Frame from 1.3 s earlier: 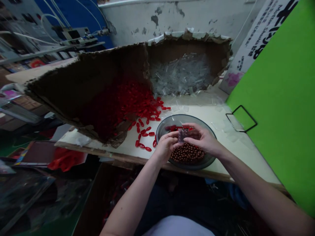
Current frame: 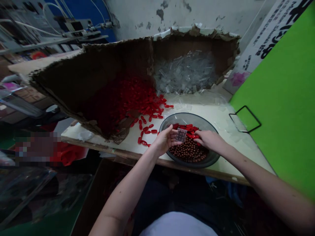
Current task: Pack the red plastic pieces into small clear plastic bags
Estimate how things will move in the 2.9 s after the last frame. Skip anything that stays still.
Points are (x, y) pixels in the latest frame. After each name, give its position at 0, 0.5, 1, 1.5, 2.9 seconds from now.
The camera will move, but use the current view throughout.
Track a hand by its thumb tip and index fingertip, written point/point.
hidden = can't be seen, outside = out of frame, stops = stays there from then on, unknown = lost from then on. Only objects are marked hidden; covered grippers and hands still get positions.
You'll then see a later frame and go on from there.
small clear plastic packet: (181, 135) (180, 135) (179, 133) (186, 132) (186, 131)
red plastic piece: hidden hidden (199, 128) (196, 131) (191, 129)
left hand: (173, 125)/(180, 133) (167, 123)/(181, 131) (183, 130)/(182, 130) (191, 131)/(189, 131) (193, 132)/(192, 134)
right hand: (194, 140)/(195, 137) (196, 138)/(197, 137) (203, 127)/(200, 129) (201, 126)/(199, 126) (196, 134)/(191, 126)

